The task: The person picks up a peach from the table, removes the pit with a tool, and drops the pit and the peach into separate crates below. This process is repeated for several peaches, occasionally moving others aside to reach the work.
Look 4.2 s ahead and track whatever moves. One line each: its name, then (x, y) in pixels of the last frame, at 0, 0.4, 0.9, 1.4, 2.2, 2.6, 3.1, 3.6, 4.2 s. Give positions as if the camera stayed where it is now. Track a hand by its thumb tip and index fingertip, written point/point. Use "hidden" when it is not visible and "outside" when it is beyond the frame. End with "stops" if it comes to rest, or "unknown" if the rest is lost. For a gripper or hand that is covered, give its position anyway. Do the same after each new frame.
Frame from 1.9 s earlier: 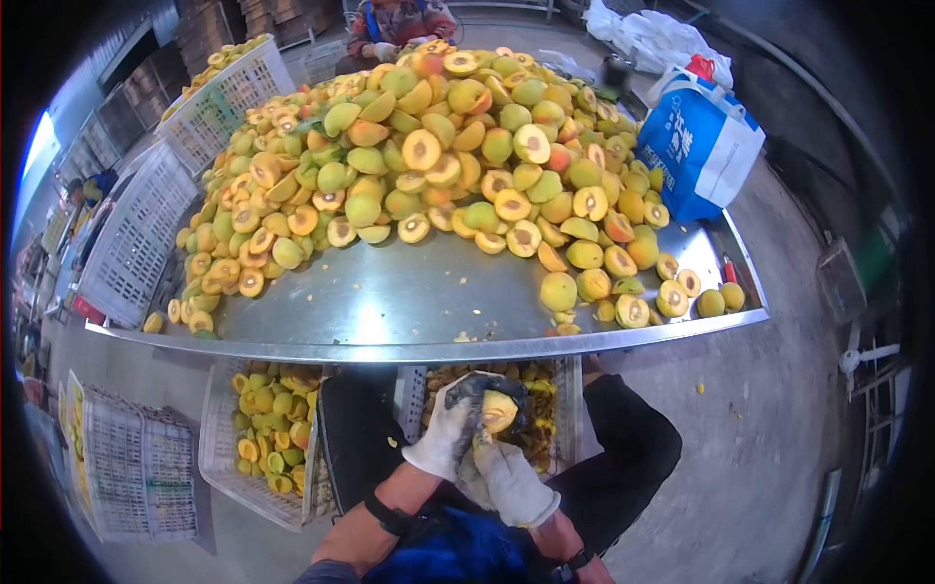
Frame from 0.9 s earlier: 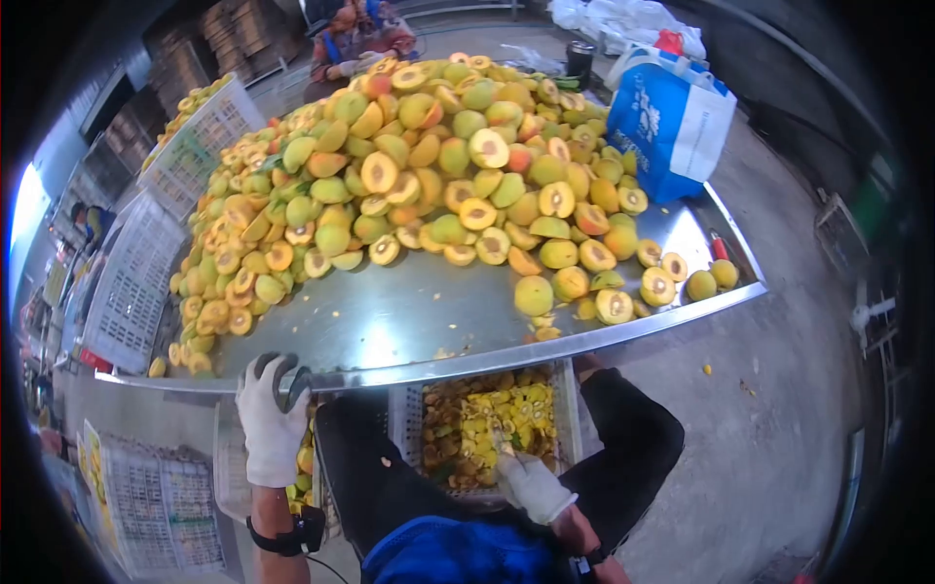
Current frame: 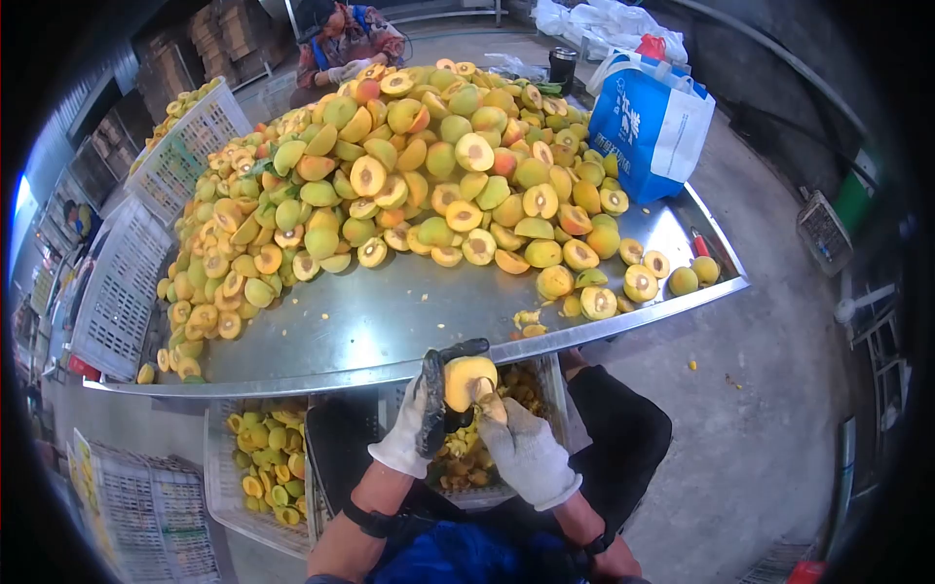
pitting knife: (491, 404) (490, 418) (488, 418) (480, 429) (480, 427) (477, 432) (478, 439) (483, 449) (477, 447)
yellow-green peach half: (469, 383) (456, 393) (466, 405) (474, 406) (480, 409) (481, 415) (482, 418) (495, 427) hidden
left hand: (457, 363)/(477, 353) (444, 377)/(451, 362) (460, 397)/(465, 377) (464, 406)/(467, 379) (481, 410)/(486, 387) (482, 415)/(492, 392) (479, 413)/(487, 392) (481, 418)/(502, 402) (305, 382)/(296, 347)
right hand: (485, 426)/(494, 422) (481, 436)/(485, 436) (491, 431)/(476, 456) (470, 446)/(461, 455) (470, 448)/(465, 471) (473, 445)/(467, 478) (472, 454)/(467, 480) (480, 470)/(474, 487) (481, 460)/(478, 477)

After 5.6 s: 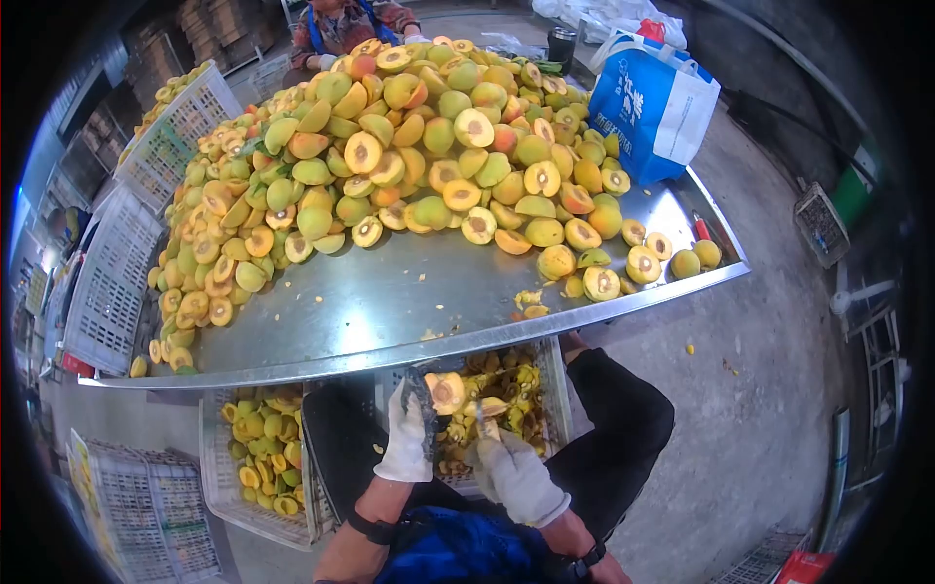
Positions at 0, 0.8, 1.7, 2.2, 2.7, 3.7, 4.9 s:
pitting knife: (486, 425) (479, 417) (478, 427) (473, 438) (498, 420) (494, 407) (484, 424)
yellow peach half: (444, 393) (469, 397) (484, 413) (397, 401) hidden hidden hidden
large golden peach half: (555, 263) (555, 263) (555, 263) (555, 263) (563, 256) (476, 389) (481, 401)
left hand: (412, 387)/(428, 369) (437, 389)/(464, 378) (466, 392)/(492, 396) (376, 388)/(387, 385) (541, 282)/(559, 241) (448, 370)/(481, 369) (472, 395)/(488, 378)
right hand: (485, 441)/(475, 456) (479, 433)/(480, 435) (481, 447)/(475, 473) (483, 456)/(478, 469) (498, 435)/(498, 436) (492, 431)/(498, 421) (479, 435)/(475, 433)

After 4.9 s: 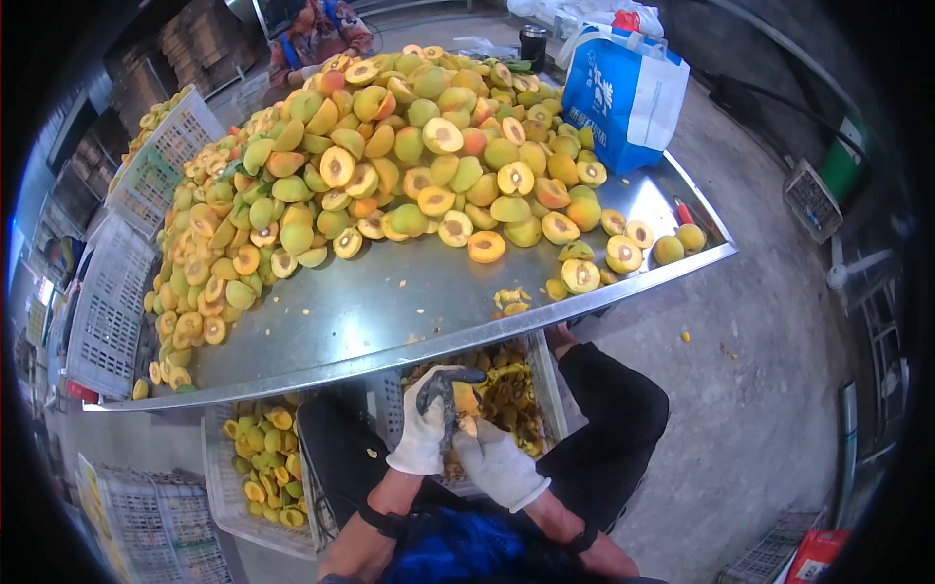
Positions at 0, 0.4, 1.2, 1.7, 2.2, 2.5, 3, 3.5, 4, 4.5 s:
pitting knife: (467, 423) (462, 432) (470, 460) (475, 433) (498, 418) (499, 391) (472, 412) (477, 409) (478, 415) (473, 441)
large golden peach half: (463, 400) (474, 406) (474, 421) hidden hidden hidden hidden hidden hidden hidden
orange peach half: (486, 245) (486, 245) (486, 245) (486, 245) (492, 260) (455, 329) (448, 377) (471, 383) (483, 391) (394, 404)
left hand: (448, 395)/(468, 377) (453, 393)/(486, 390) (425, 382)/(486, 394) (310, 369)/(302, 337) (494, 264)/(488, 236) (467, 332)/(460, 289) (435, 365)/(438, 348) (456, 370)/(466, 361) (464, 381)/(490, 371) (376, 399)/(380, 381)
right hand: (462, 434)/(460, 433) (465, 441)/(461, 466) (481, 466)/(477, 494) (478, 445)/(477, 461) (495, 431)/(494, 439) (488, 413)/(490, 404) (462, 428)/(468, 417) (469, 421)/(470, 423) (472, 436)/(466, 458) (485, 453)/(482, 476)

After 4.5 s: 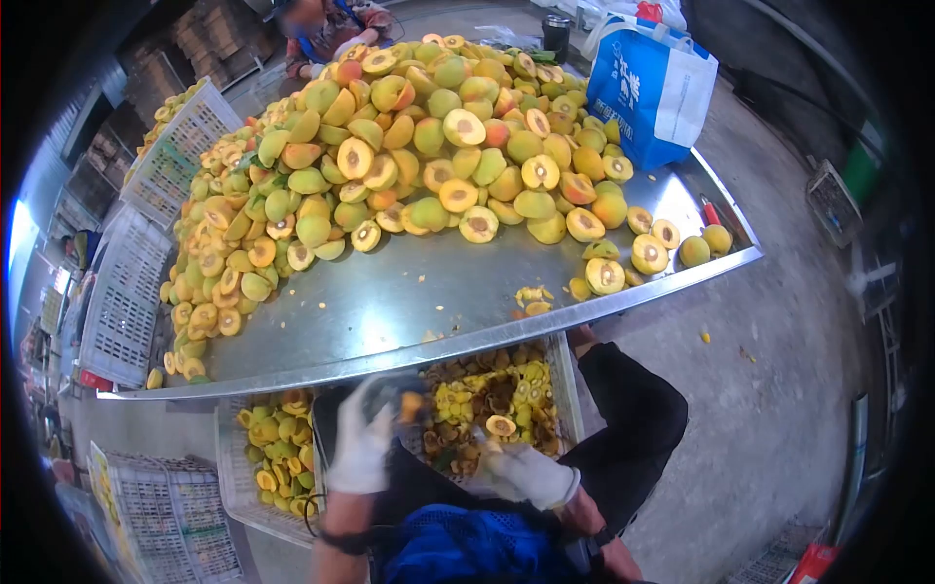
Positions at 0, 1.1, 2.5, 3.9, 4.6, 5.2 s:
pitting knife: (488, 444) (475, 396) (465, 437) (489, 390) (489, 404) (470, 418)
green-skinned peach half: (428, 213) (429, 357) (477, 413) hidden hidden hidden
golden peach half: hidden (443, 236) (443, 236) (454, 330) (463, 390) (458, 406)
left hand: (391, 400)/(395, 381) (389, 323)/(436, 317) (444, 384)/(494, 401) (442, 341)/(436, 301) (442, 370)/(458, 346) (441, 385)/(454, 372)
right hand: (500, 456)/(495, 479) (465, 417)/(467, 408) (471, 448)/(472, 482) (482, 414)/(476, 417) (474, 426)/(474, 423) (461, 440)/(459, 439)

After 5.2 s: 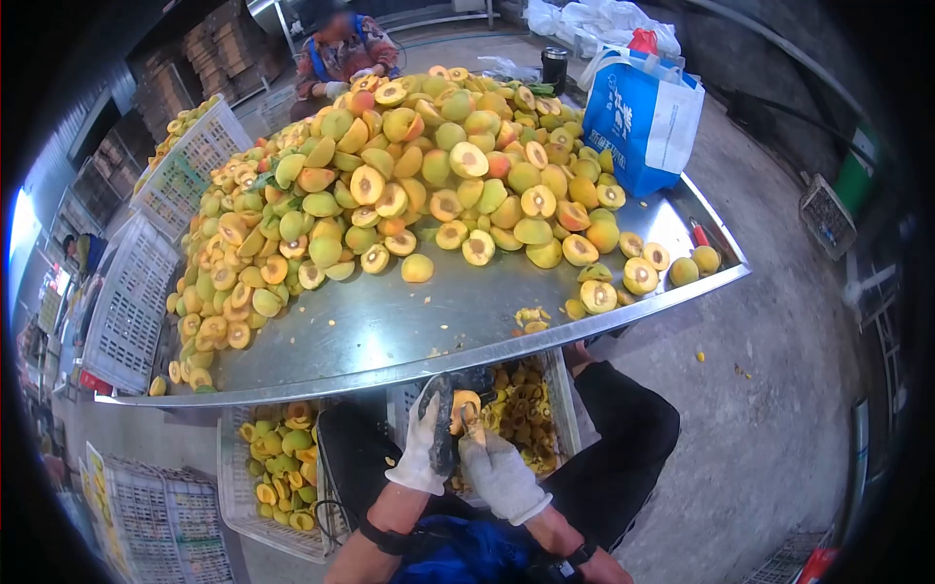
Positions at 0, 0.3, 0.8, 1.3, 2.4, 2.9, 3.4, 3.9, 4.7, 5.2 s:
pitting knife: (473, 426) (461, 427) (453, 434) (447, 446) (466, 443) (448, 452) (431, 459) (414, 466) hidden hidden
golden peach half: (465, 409) (451, 407) (441, 417) (429, 427) (456, 430) (466, 440) (388, 447) (330, 447) hidden hidden
left hand: (447, 393)/(458, 383) (427, 394)/(438, 382) (437, 402)/(451, 393) (423, 425)/(429, 397) (453, 418)/(453, 396) (497, 435)/(495, 410) (412, 460)/(420, 438) (294, 426)/(347, 411) (274, 312)/(258, 287) unknown
right hand: (465, 447)/(462, 447) (455, 446)/(450, 448) (453, 450)/(454, 452) (436, 460)/(436, 461) (460, 466)/(448, 465) (467, 475)/(454, 469) (385, 498)/(383, 494) (416, 498)/(413, 494) (448, 469)/(450, 461) unknown

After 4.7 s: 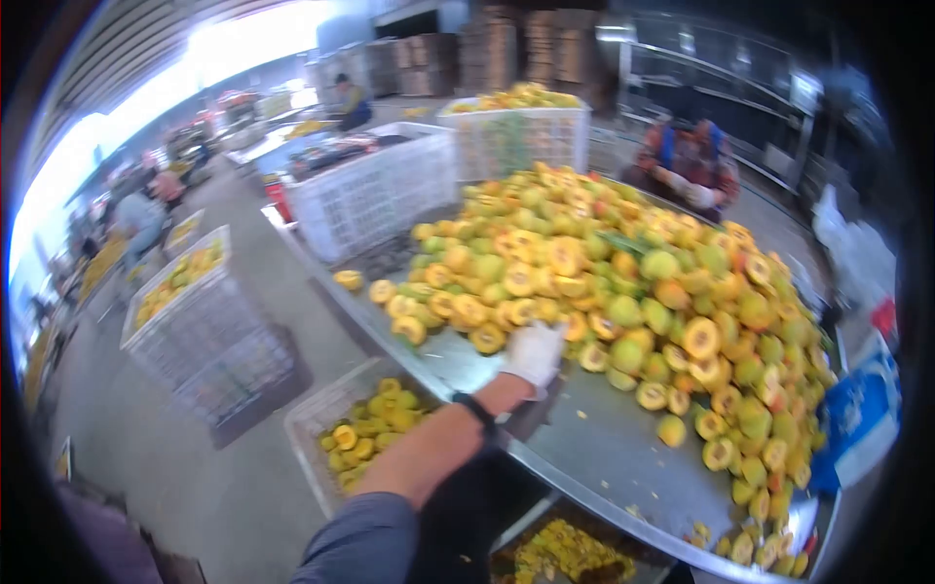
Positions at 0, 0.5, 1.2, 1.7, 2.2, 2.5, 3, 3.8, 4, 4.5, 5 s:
pitting knife: hidden hidden (566, 567) (555, 568) (553, 563) (571, 560) (583, 564) (560, 568) (556, 566) (543, 570) (547, 573)
blushed green peach half: hidden hidden (541, 531) (555, 545) (559, 542) (565, 532) (545, 541) (540, 539) (539, 542) (543, 544) (547, 555)

